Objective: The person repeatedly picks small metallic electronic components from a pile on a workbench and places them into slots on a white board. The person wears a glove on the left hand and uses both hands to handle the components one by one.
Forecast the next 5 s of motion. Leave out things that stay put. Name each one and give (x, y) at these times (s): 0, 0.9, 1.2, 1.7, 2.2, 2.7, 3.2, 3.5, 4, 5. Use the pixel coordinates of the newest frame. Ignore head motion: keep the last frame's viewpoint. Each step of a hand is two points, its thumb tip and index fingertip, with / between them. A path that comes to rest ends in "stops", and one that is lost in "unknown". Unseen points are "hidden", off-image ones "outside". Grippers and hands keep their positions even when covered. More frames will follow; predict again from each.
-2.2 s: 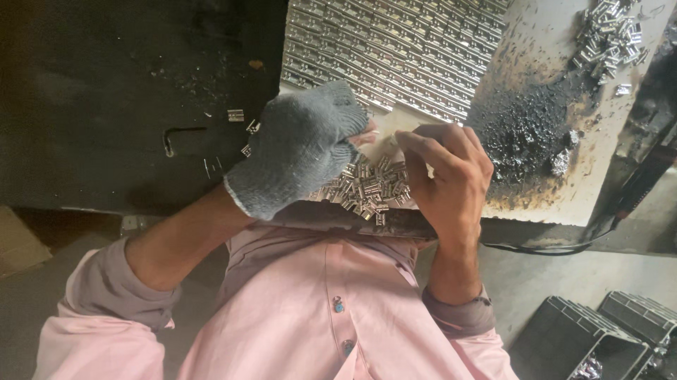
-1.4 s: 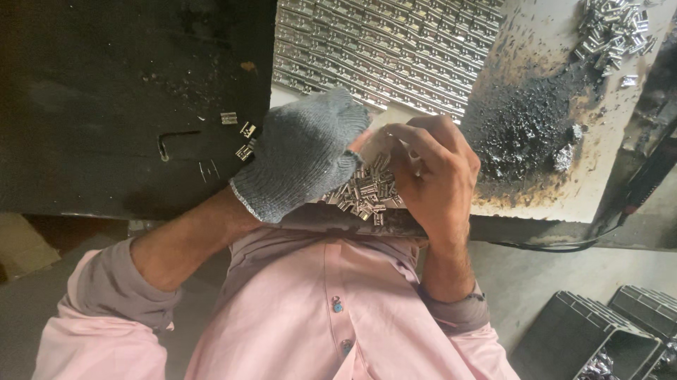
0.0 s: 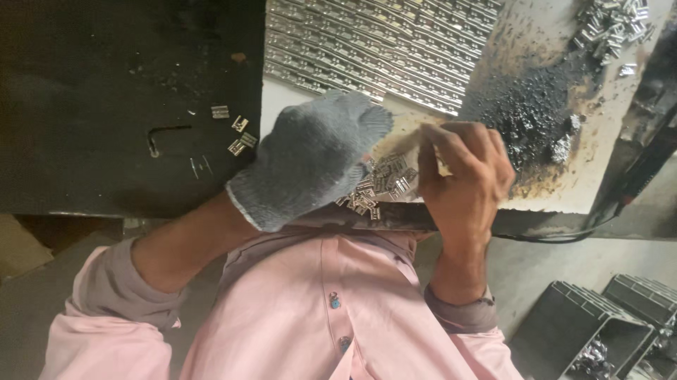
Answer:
small silver metal clip: hidden hidden hidden (430, 148) (428, 136) (431, 119) hidden hidden hidden hidden
small silver metal clip: hidden hidden hidden (419, 192) (419, 192) (419, 192) (419, 192) (430, 190) (435, 160) (447, 125)
left hand: (369, 146)/(375, 122) (392, 127)/(394, 96) (378, 157)/(394, 130) (386, 155)/(400, 135) (412, 147)/(412, 123) (403, 135)/(410, 110) (385, 166)/(400, 144) (394, 171)/(415, 150) (403, 159)/(406, 148) (426, 149)/(427, 125)
right hand: (420, 137)/(424, 127) (405, 118)/(419, 93) (418, 147)/(419, 131) (440, 154)/(433, 136) (435, 148)/(437, 129) (431, 129)/(446, 104) (438, 153)/(438, 144) (435, 186)/(433, 176) (436, 175)/(444, 153) (444, 135)/(460, 119)

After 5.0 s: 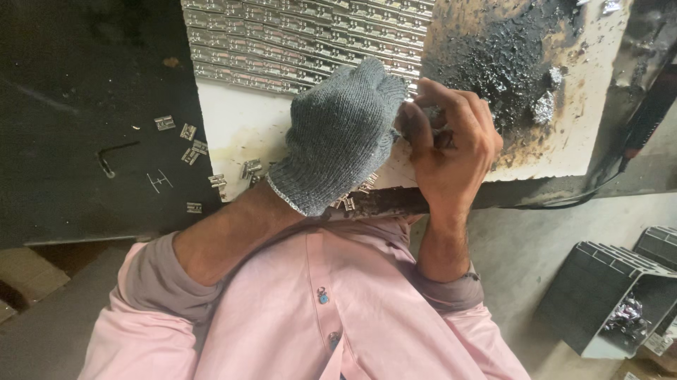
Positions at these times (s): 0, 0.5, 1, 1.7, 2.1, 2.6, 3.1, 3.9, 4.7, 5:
small silver metal clip: hidden (365, 180) (370, 167) (365, 164) (372, 159) (356, 155) (371, 153) (408, 126) (365, 124) (349, 106)
left hand: (393, 125)/(389, 99) (357, 155)/(359, 144) (350, 170)/(358, 139) (352, 180)/(360, 155) (349, 172)/(353, 148) (345, 155)/(347, 132) (337, 178)/(365, 130) (355, 142)/(343, 127) (324, 128)/(321, 120) (331, 129)/(331, 107)
right hand: (411, 107)/(425, 87) (373, 181)/(376, 171) (387, 170)/(392, 162) (379, 164)/(381, 158) (383, 163)/(389, 154) (368, 156)/(368, 136) (375, 153)/(381, 149) (418, 126)/(425, 110) (375, 139)/(372, 118) (371, 128)/(360, 107)

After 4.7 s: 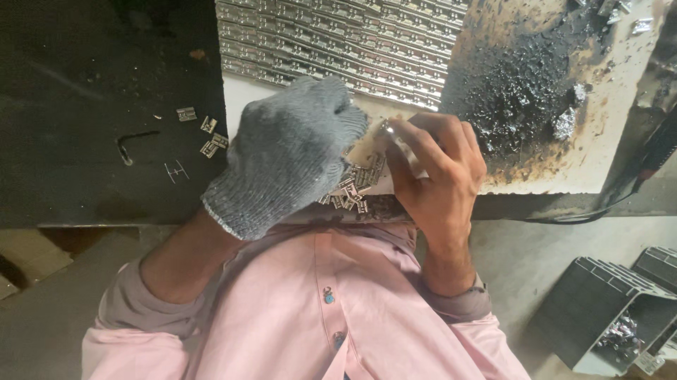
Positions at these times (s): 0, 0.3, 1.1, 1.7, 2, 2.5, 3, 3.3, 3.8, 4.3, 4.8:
small silver metal clip: (387, 129) (372, 110) (371, 103) (371, 103) hidden hidden hidden hidden hidden hidden hidden
small silver metal clip: hidden hidden (438, 144) (409, 139) (407, 140) (402, 135) (402, 114) (399, 111) (399, 111) hidden hidden
small silver metal clip: hidden hidden hidden hidden hidden hidden hidden (375, 173) (414, 149) (431, 118) (423, 118)
left hand: (345, 129)/(343, 121) (352, 131)/(353, 109) (335, 144)/(343, 121) (339, 161)/(342, 141) (389, 141)/(375, 128) (372, 151)/(376, 131) (386, 134)/(380, 111) (345, 151)/(347, 137) (382, 157)/(374, 140) (409, 141)/(412, 121) (393, 158)/(394, 133)
right hand: (395, 144)/(395, 123) (392, 132)/(383, 111) (453, 121)/(455, 106) (422, 152)/(415, 136) (419, 153)/(416, 135) (417, 148)/(414, 130) (410, 127)/(419, 108) (389, 167)/(384, 154) (421, 160)/(418, 139) (433, 132)/(442, 114) (425, 150)/(429, 131)

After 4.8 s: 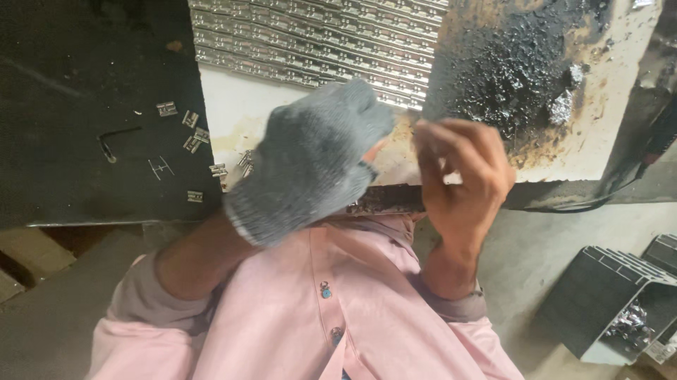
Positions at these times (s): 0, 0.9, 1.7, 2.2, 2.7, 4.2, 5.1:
left hand: (381, 148)/(381, 122) (223, 127)/(225, 101) (225, 73)/(203, 46) (217, 140)/(197, 118) (262, 118)/(248, 105) (259, 129)/(245, 109) (283, 145)/(282, 108)
right hand: (415, 139)/(418, 118) (301, 114)/(280, 95) (249, 79)/(244, 67) (306, 136)/(297, 124) (294, 108)/(271, 97) (279, 138)/(267, 119) (325, 131)/(312, 114)

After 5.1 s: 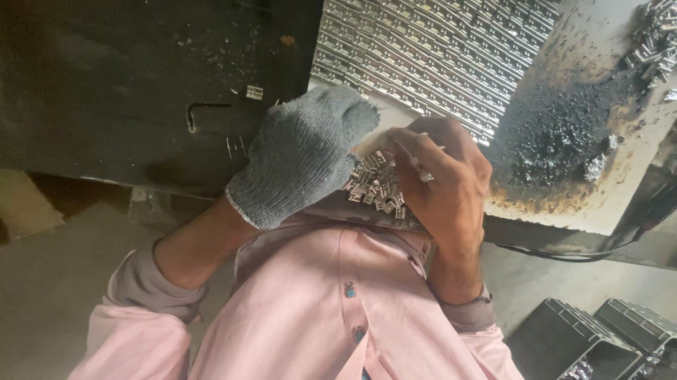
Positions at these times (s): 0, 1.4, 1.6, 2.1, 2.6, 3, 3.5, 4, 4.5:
left hand: (353, 152)/(367, 119) (377, 145)/(372, 96) (372, 147)/(380, 115) (388, 147)/(385, 132) (382, 155)/(390, 131) (389, 145)/(388, 121) (394, 155)/(395, 127) (380, 182)/(378, 163) (347, 157)/(337, 143)
right hand: (398, 148)/(394, 131) (391, 117)/(407, 90) (408, 132)/(417, 113) (429, 156)/(425, 145) (418, 160)/(425, 145) (416, 137)/(418, 120) (414, 165)/(417, 151) (413, 172)/(412, 158) (395, 149)/(397, 138)

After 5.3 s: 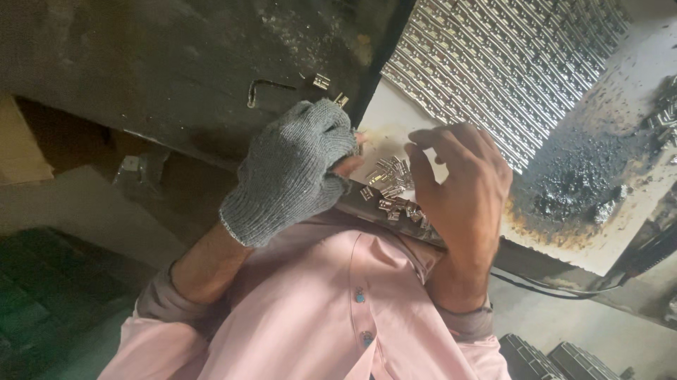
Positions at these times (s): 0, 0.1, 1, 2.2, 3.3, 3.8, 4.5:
small silver metal clip: hidden hidden hidden hidden (488, 188) (487, 181) (487, 167)
left hand: (358, 165)/(356, 142) (358, 164)/(357, 145) (416, 157)/(421, 150) (407, 180)/(413, 165) (443, 190)/(455, 175) (454, 195)/(470, 175) (451, 190)/(473, 168)
right hand: (405, 149)/(413, 140) (400, 161)/(407, 143) (458, 187)/(467, 170) (472, 208)/(478, 199) (487, 202)/(496, 184) (486, 196)/(496, 177) (478, 193)/(490, 180)

